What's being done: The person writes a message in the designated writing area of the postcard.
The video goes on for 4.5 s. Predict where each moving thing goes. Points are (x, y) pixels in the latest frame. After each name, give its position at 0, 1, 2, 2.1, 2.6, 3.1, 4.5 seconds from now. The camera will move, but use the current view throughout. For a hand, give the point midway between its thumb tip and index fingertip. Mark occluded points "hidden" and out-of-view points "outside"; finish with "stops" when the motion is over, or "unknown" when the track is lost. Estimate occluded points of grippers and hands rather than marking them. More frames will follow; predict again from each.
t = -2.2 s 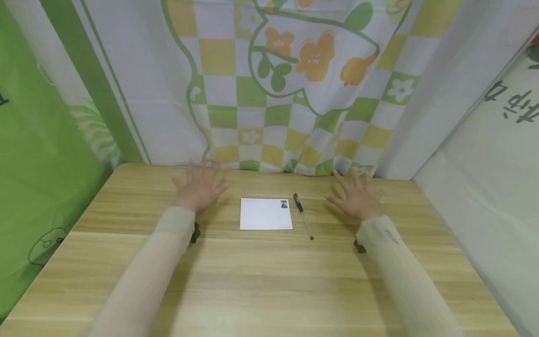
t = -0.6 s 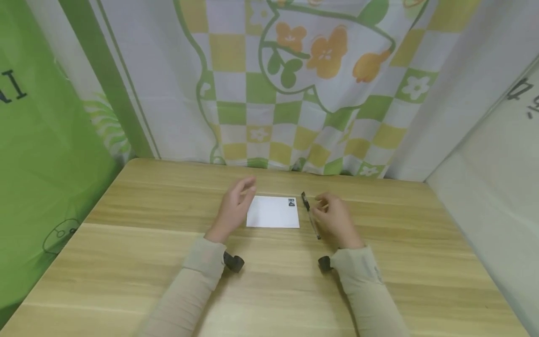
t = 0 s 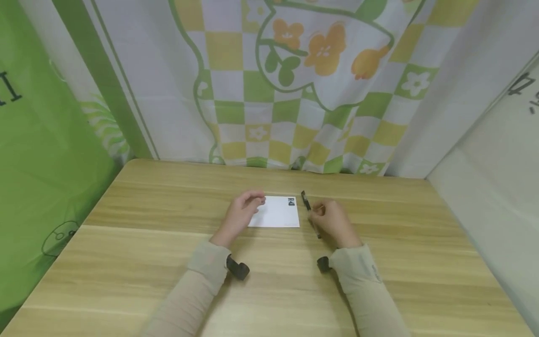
clear pen with black grip: (312, 216) (311, 215) (297, 215) (296, 217) (294, 218) (292, 215) (303, 200)
pen cap with black clip: (304, 198) (299, 199) (276, 200) (274, 200) (272, 204) (270, 202) (276, 201)
left hand: (267, 196) (279, 208) (274, 202) (273, 200) (271, 200) (269, 198) (275, 201)
right hand: (314, 211) (314, 215) (302, 218) (300, 218) (296, 219) (296, 217) (299, 198)

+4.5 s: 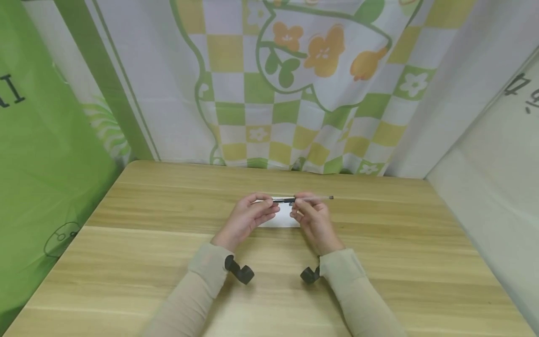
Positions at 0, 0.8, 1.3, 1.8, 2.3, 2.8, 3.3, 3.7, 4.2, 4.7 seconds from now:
clear pen with black grip: (303, 199) (303, 203) (303, 202) (301, 203) (302, 203) (306, 202) (326, 195) stops
pen cap with black clip: (277, 201) (277, 204) (277, 204) (277, 204) (277, 206) (273, 208) (263, 199) (250, 190) (237, 186) (230, 187)
left hand: (276, 201) (278, 203) (279, 204) (280, 204) (279, 206) (274, 209) (264, 201) (252, 192) (239, 189) (232, 190)
right hand: (300, 198) (295, 201) (294, 201) (293, 202) (294, 203) (299, 201) (316, 193) stops

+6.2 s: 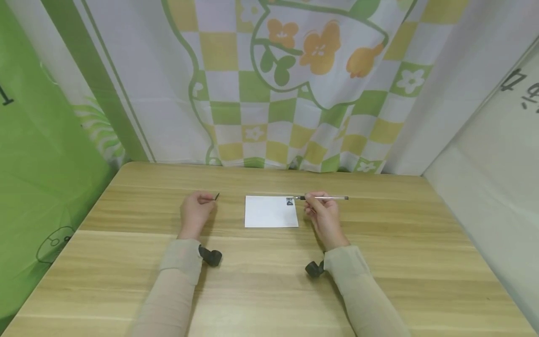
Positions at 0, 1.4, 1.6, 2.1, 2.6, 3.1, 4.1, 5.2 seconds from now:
clear pen with black grip: (321, 198) (320, 198) (320, 198) (319, 198) (319, 198) (319, 198) (317, 200) (294, 192)
left hand: (218, 199) (219, 202) (218, 201) (226, 194) (250, 197) (253, 205) (253, 213) (253, 213)
right hand: (311, 195) (310, 196) (309, 196) (309, 196) (309, 196) (310, 196) (306, 198) (284, 192)

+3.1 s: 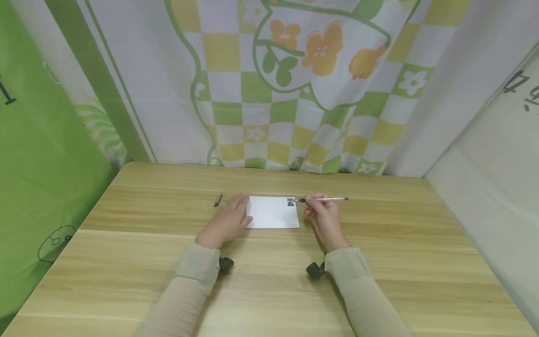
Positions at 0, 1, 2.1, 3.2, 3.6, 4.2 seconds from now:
clear pen with black grip: (320, 199) (318, 200) (296, 193) (277, 188) (275, 191) (273, 192)
right hand: (311, 197) (308, 199) (285, 193) (270, 188) (268, 191) (266, 194)

